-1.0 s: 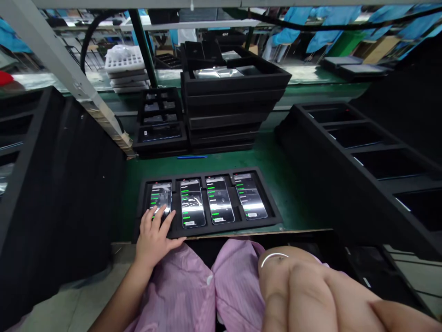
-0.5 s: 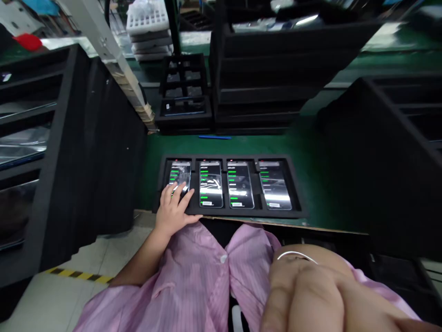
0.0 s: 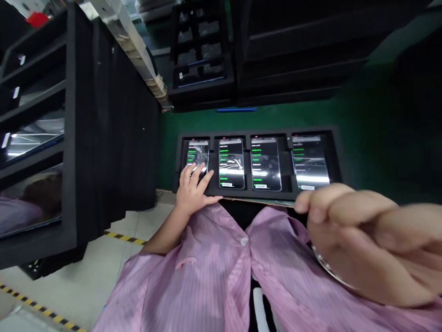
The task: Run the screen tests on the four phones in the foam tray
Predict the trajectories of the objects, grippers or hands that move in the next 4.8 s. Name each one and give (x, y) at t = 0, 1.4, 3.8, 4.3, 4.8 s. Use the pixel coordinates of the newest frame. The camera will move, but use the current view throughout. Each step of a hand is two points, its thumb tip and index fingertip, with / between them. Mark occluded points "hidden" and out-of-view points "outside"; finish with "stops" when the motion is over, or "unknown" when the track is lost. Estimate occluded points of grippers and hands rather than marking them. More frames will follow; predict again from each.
left hand: (221, 196)/(212, 172) (228, 187)/(220, 168) (234, 202)/(226, 180) (234, 202)/(226, 180) (231, 198)/(225, 178)
right hand: (325, 233)/(371, 250) (263, 190)/(268, 173) unknown

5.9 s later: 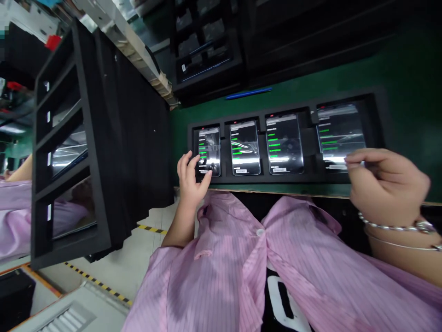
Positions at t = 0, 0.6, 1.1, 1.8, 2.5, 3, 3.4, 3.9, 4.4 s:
left hand: (210, 171)/(200, 156) (210, 172)/(200, 156) (218, 179)/(210, 161) (220, 177)/(212, 165) (220, 177)/(212, 165) (220, 176)/(212, 164) (219, 174)/(211, 161) (217, 160)/(207, 146) (211, 169)/(200, 157)
right hand: (345, 165)/(341, 162) (348, 164)/(346, 156) (327, 177)/(341, 155) (311, 177)/(336, 158) (314, 175)/(334, 158) (311, 176)/(333, 156) (312, 176)/(333, 157) (323, 161)/(339, 138) (282, 182)/(290, 159)

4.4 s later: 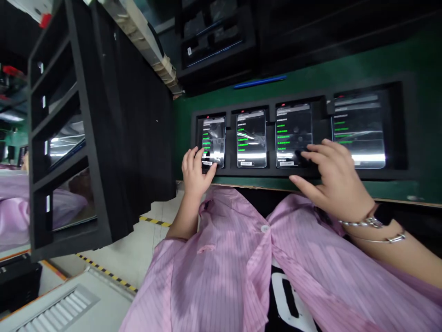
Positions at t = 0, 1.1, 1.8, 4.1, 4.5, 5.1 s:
left hand: (214, 163)/(204, 149) (248, 166)/(242, 150) (230, 147)/(215, 130) unknown
right hand: (290, 178)/(301, 154) (332, 173)/(343, 153) (272, 147)/(281, 128) (318, 113)/(352, 88) (320, 153)/(338, 131) (314, 178)/(343, 149)

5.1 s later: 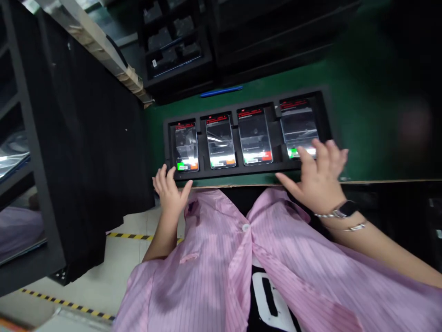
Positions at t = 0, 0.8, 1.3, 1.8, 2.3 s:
left hand: (192, 180)/(176, 166) (226, 176)/(215, 156) (225, 167)/(214, 150) (222, 165)/(212, 150) (186, 168)/(176, 156)
right hand: (274, 174)/(290, 148) (257, 169)/(265, 153) (250, 166)/(257, 145) (247, 171)/(252, 150) (290, 166)/(302, 142)

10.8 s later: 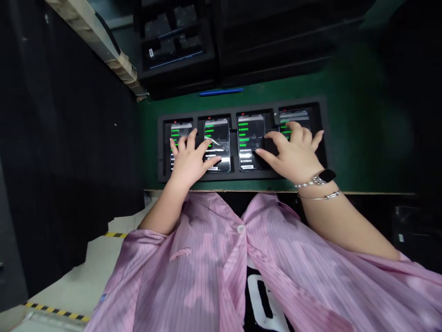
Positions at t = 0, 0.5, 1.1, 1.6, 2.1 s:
left hand: (221, 159)/(211, 143) (218, 167)/(207, 149) (206, 162)/(193, 141) (181, 165)/(171, 151) (185, 100)/(182, 108)
right hand: (255, 151)/(265, 138) (243, 169)/(248, 151) (252, 170)/(259, 148) (279, 171)/(301, 144) (296, 89)/(293, 92)

